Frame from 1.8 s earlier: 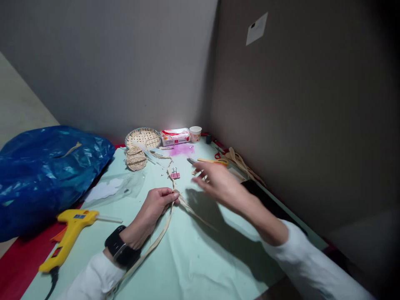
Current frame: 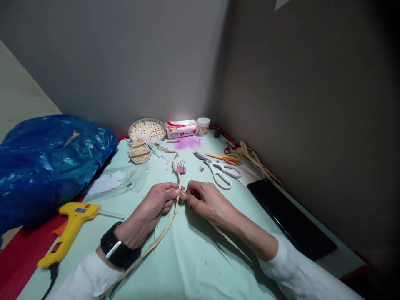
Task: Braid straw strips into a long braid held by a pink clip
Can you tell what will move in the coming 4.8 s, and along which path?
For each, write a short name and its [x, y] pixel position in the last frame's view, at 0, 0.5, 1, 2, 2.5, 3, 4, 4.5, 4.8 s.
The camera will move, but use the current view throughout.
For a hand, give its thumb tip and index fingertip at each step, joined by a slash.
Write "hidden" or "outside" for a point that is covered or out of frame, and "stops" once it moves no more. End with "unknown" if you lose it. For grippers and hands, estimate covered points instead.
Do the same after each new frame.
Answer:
left hand: [185, 194]/[184, 192] [184, 192]/[179, 193] [186, 193]/[183, 194] [181, 194]/[181, 200] [177, 194]/[178, 203] [185, 193]/[181, 200] [176, 200]/[179, 211] [181, 209]/[188, 202] [186, 205]/[188, 207]

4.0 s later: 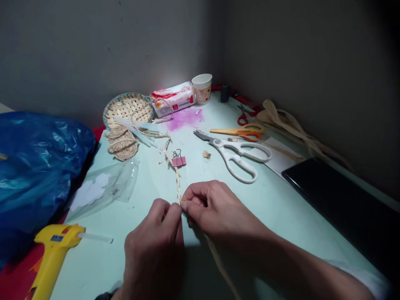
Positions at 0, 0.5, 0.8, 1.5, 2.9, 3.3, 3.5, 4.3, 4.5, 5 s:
straw braid with loose ends: [179, 193] [179, 196] [179, 197] [183, 195] [174, 184] [175, 196] [176, 203] [179, 199] stops
left hand: [173, 215]/[181, 226] [181, 231]/[190, 215] [187, 228]/[191, 224] [186, 208]/[185, 212] [184, 211]/[179, 213] [188, 209]/[180, 220] [188, 207]/[181, 219] [187, 207]/[180, 217] [186, 211]/[183, 219] [182, 214]/[181, 237]
right hand: [188, 207]/[189, 217] [188, 210]/[187, 221] [186, 209]/[186, 218] [196, 203]/[192, 210] [192, 219]/[178, 202] [185, 218]/[181, 198] [187, 200]/[190, 200] [182, 203]/[188, 208] [187, 202]/[187, 209] [190, 205]/[185, 210]

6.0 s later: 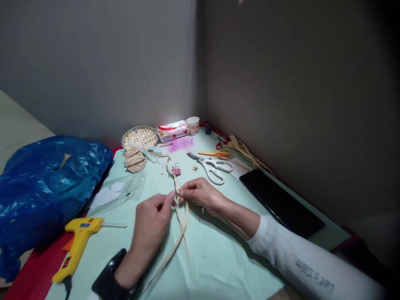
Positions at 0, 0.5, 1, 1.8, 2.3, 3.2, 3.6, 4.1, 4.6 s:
left hand: [176, 195]/[176, 206] [184, 198]/[181, 199] [185, 194]/[182, 200] [183, 194]/[174, 202] [182, 201]/[177, 205] [179, 203]/[177, 205] [179, 203]/[180, 212] [183, 206]/[187, 217] [178, 195]/[180, 200]
right hand: [179, 194]/[179, 199] [183, 195]/[179, 199] [182, 195]/[183, 193] [183, 194]/[182, 201] [186, 211]/[183, 213] [178, 197]/[179, 202] [180, 197]/[182, 207] [177, 197]/[176, 203] [179, 196]/[182, 205]

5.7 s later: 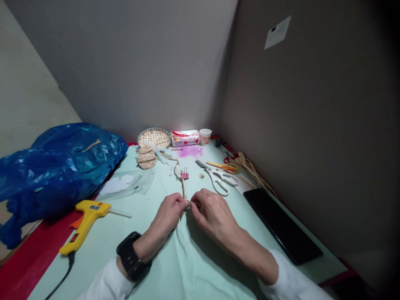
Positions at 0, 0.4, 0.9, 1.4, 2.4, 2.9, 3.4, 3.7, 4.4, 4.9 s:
left hand: [190, 201]/[184, 208] [188, 201]/[184, 209] [188, 206]/[186, 208] [183, 205]/[182, 218] [192, 204]/[189, 206] [189, 209]/[187, 212] [192, 203]/[185, 210] [193, 204]/[185, 212] [190, 207]/[185, 214] [192, 208]/[188, 217]
right hand: [194, 203]/[193, 206] [190, 217]/[185, 214] [187, 201]/[185, 206] [188, 203]/[191, 216] [188, 202]/[189, 211] [191, 205]/[188, 200] [194, 205]/[191, 206] [195, 205]/[196, 211] [187, 222]/[185, 223] [184, 209]/[186, 216]

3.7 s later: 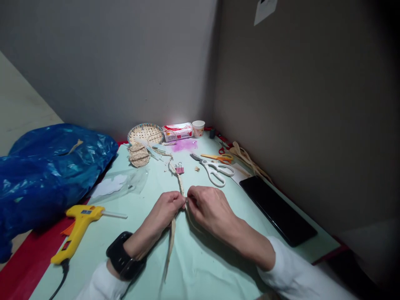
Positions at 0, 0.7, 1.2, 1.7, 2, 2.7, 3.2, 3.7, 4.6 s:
left hand: [189, 199]/[181, 207] [186, 201]/[181, 209] [187, 203]/[184, 212] [184, 205]/[181, 216] [183, 202]/[181, 215] [187, 199]/[184, 205] [188, 199]/[180, 207] [188, 201]/[181, 210] [184, 208]/[180, 212]
right hand: [192, 199]/[193, 205] [184, 217]/[182, 218] [179, 205]/[182, 211] [184, 201]/[183, 208] [185, 200]/[184, 205] [187, 198]/[185, 203] [187, 200]/[183, 205] [191, 202]/[188, 207] [182, 223]/[181, 224]

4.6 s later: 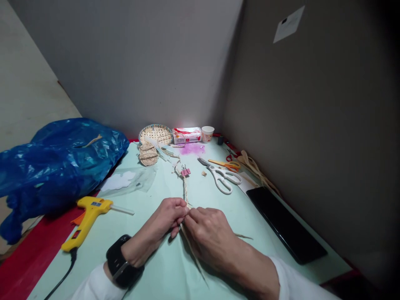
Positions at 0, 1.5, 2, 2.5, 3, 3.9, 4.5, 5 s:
left hand: [192, 211]/[187, 214] [195, 222]/[197, 226] [193, 203]/[191, 208] [196, 206]/[190, 212] [194, 208]/[186, 215] [195, 212]/[190, 218] [193, 213]/[188, 230] [189, 206]/[186, 219]
right hand: [188, 227]/[187, 227] [192, 208]/[187, 212] [192, 207]/[191, 216] [197, 211]/[191, 203] [195, 211]/[196, 216] [189, 207]/[191, 218] [191, 208]/[189, 218] [190, 206]/[191, 215]

